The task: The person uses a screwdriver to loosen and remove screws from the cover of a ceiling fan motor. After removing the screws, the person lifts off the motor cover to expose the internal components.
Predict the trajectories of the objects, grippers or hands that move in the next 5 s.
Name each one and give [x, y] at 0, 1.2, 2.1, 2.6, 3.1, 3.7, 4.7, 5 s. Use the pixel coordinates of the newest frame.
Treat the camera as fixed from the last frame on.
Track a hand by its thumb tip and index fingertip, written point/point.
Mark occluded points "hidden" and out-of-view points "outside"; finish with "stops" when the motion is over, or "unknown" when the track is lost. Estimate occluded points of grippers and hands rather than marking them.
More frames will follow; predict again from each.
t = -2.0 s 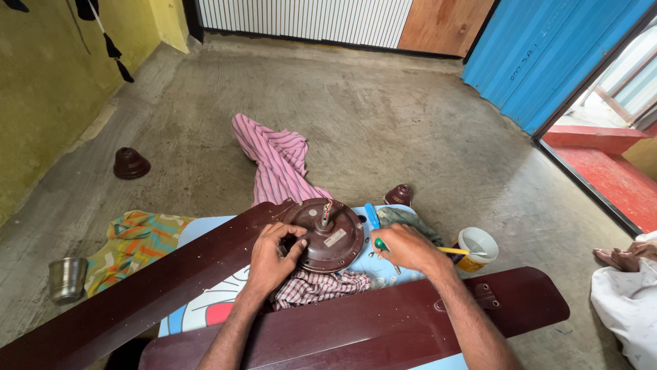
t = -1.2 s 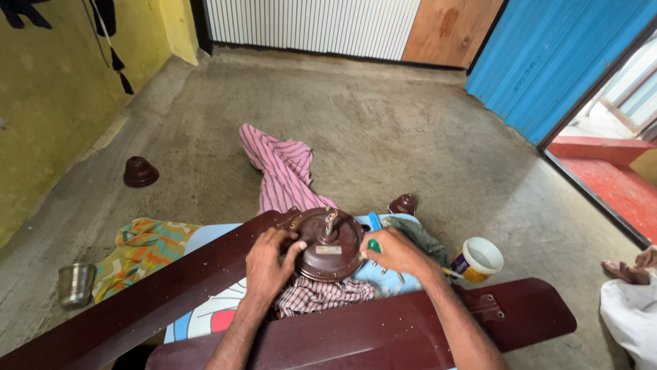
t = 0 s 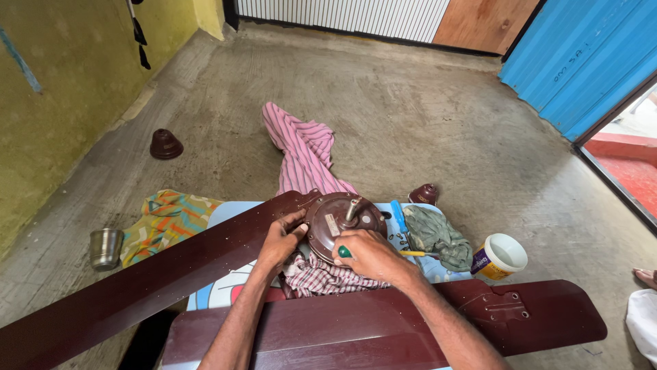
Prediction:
maroon ceiling fan motor: [343, 226] [344, 224] [344, 232] [317, 199] [296, 199] [330, 229] [342, 236] [341, 235]
green and yellow screwdriver: [372, 252] [347, 235] [396, 219] [392, 204] [388, 239] [411, 235] [312, 192] [307, 195]
left hand: [307, 226]/[306, 209] [302, 222]/[301, 213] [313, 226]/[302, 229] [285, 198]/[295, 200] [259, 195]/[273, 191] [303, 213]/[310, 214] [304, 246]/[308, 239] [308, 245]/[302, 238]
right hand: [335, 263]/[336, 257] [311, 247]/[313, 239] [370, 213]/[380, 222] [353, 179]/[367, 194] [360, 260]/[358, 250] [371, 246]/[379, 241] [317, 135]/[309, 165] [302, 142]/[299, 166]

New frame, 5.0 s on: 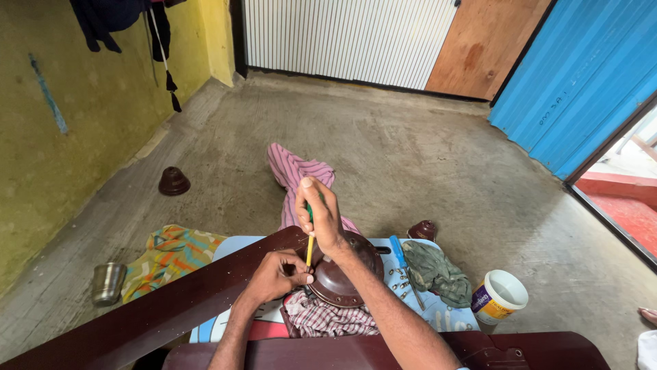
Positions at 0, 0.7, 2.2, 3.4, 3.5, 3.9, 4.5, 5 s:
green and yellow screwdriver: [311, 231] [312, 233] [311, 233] [310, 263] [309, 266] [308, 267] stops
left hand: [311, 281]/[305, 273] [310, 280]/[305, 274] [309, 284]/[304, 277] [310, 289]/[306, 276] [311, 291]/[309, 281] [303, 291]/[306, 263] [309, 294]/[307, 268] [319, 300]/[312, 280]
right hand: [307, 182]/[304, 204] [306, 184]/[305, 205] [307, 187]/[299, 202] [289, 200]/[291, 222] [295, 195]/[298, 222] [282, 204]/[285, 231] [267, 213]/[278, 240] [271, 210]/[285, 237]

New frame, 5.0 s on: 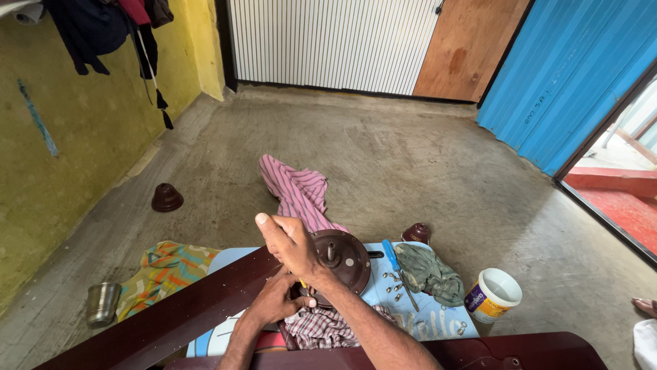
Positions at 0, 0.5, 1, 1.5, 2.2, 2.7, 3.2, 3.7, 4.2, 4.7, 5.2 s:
green and yellow screwdriver: [300, 277] [298, 267] [283, 242] [288, 252] [305, 252] [309, 255] [316, 257] [321, 260] [322, 259] [320, 255] [317, 251]
left hand: [316, 306]/[309, 287] [314, 303]/[309, 286] [315, 299]/[309, 275] [320, 300]/[307, 286] [314, 303]/[312, 289] [319, 302]/[310, 289] [324, 299]/[307, 291] [313, 300]/[313, 293] [317, 301]/[313, 285] [320, 297]/[308, 292] [322, 285]/[311, 276]
right hand: [264, 219]/[278, 245] [269, 227]/[290, 250] [251, 233]/[266, 223] [267, 246]/[271, 226] [289, 241]/[296, 219] [302, 239]/[300, 225] [311, 233]/[307, 222] [311, 236]/[319, 228] [319, 231]/[317, 222] [321, 227]/[319, 218] [316, 229]/[318, 206]

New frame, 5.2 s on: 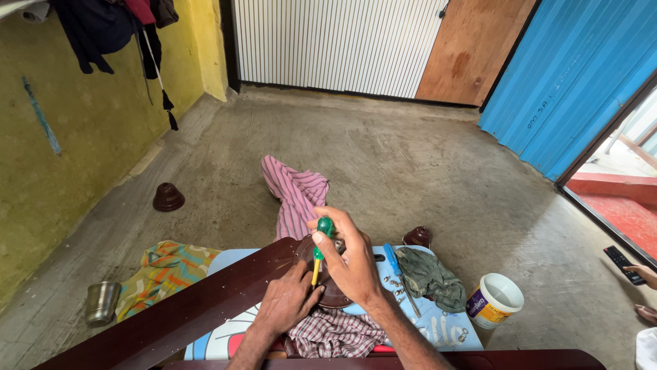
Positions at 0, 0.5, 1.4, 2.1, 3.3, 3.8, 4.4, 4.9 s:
green and yellow screwdriver: [318, 256] [361, 250] [332, 283] [336, 280] stops
left hand: [322, 290]/[311, 280] [321, 298]/[309, 275] [315, 290]/[311, 278] [316, 301]/[304, 286] [309, 294]/[304, 286] [312, 285]/[302, 280] [306, 299]/[304, 285] [312, 286]/[300, 280]
right hand: [318, 234]/[320, 211] [362, 199]/[356, 186] [320, 283]/[318, 268] [322, 280]/[320, 271] stops

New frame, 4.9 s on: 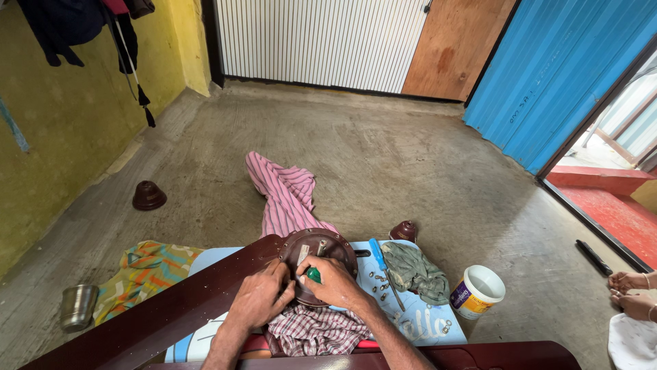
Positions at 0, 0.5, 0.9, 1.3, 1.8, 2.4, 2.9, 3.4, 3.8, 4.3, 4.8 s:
maroon ceiling fan motor: [319, 263] [319, 265] [316, 266] [318, 266] [318, 265] [320, 265] [314, 266] [314, 267] [317, 267] [307, 270] [307, 269]
green and yellow screwdriver: [317, 275] [314, 275] [388, 281] [407, 296] [390, 281] [374, 257] [324, 254] [320, 257] [310, 268] stops
left hand: [294, 285]/[283, 279] [287, 268]/[290, 273] [298, 281]/[296, 276] [304, 291]/[293, 271] [308, 306]/[283, 254] [304, 301]/[310, 282] [313, 302]/[314, 291] [313, 304]/[310, 296] [312, 306]/[308, 296] [318, 308]/[312, 300] [319, 307]/[313, 298]
right hand: [302, 281]/[302, 272] [293, 279]/[294, 272] [346, 283]/[349, 276] [370, 300]/[371, 291] [353, 279]/[356, 272] [349, 237]/[352, 248] [333, 207]/[329, 231] [317, 216]/[321, 237] [303, 220]/[307, 245] [299, 223]/[314, 243] [302, 235]/[322, 250]

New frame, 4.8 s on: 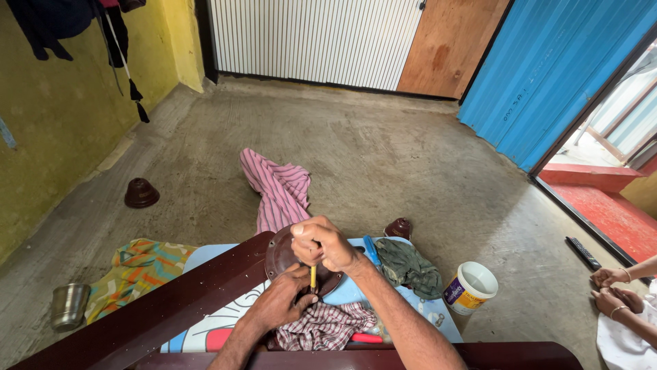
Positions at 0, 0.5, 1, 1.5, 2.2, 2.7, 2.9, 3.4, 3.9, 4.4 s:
green and yellow screwdriver: [313, 262] [304, 255] [296, 264] [293, 251] [296, 253] [297, 255] [304, 252] [308, 246] [364, 252] [355, 261]
left hand: [317, 301]/[311, 292] [312, 301]/[311, 288] [309, 300]/[301, 291] [306, 298]/[300, 287] [305, 301]/[304, 294] [308, 301]/[295, 292] [306, 304]/[300, 294] [306, 301]/[296, 294] [302, 286]/[295, 275] [307, 287]/[294, 278]
right hand: [301, 229]/[321, 245] [294, 212]/[292, 225] [279, 227]/[293, 248] [280, 227]/[290, 211] [294, 226]/[284, 219] [299, 236]/[291, 227] [298, 232]/[300, 217] [306, 229]/[313, 202] [340, 214]/[335, 201] [332, 260]/[337, 252]

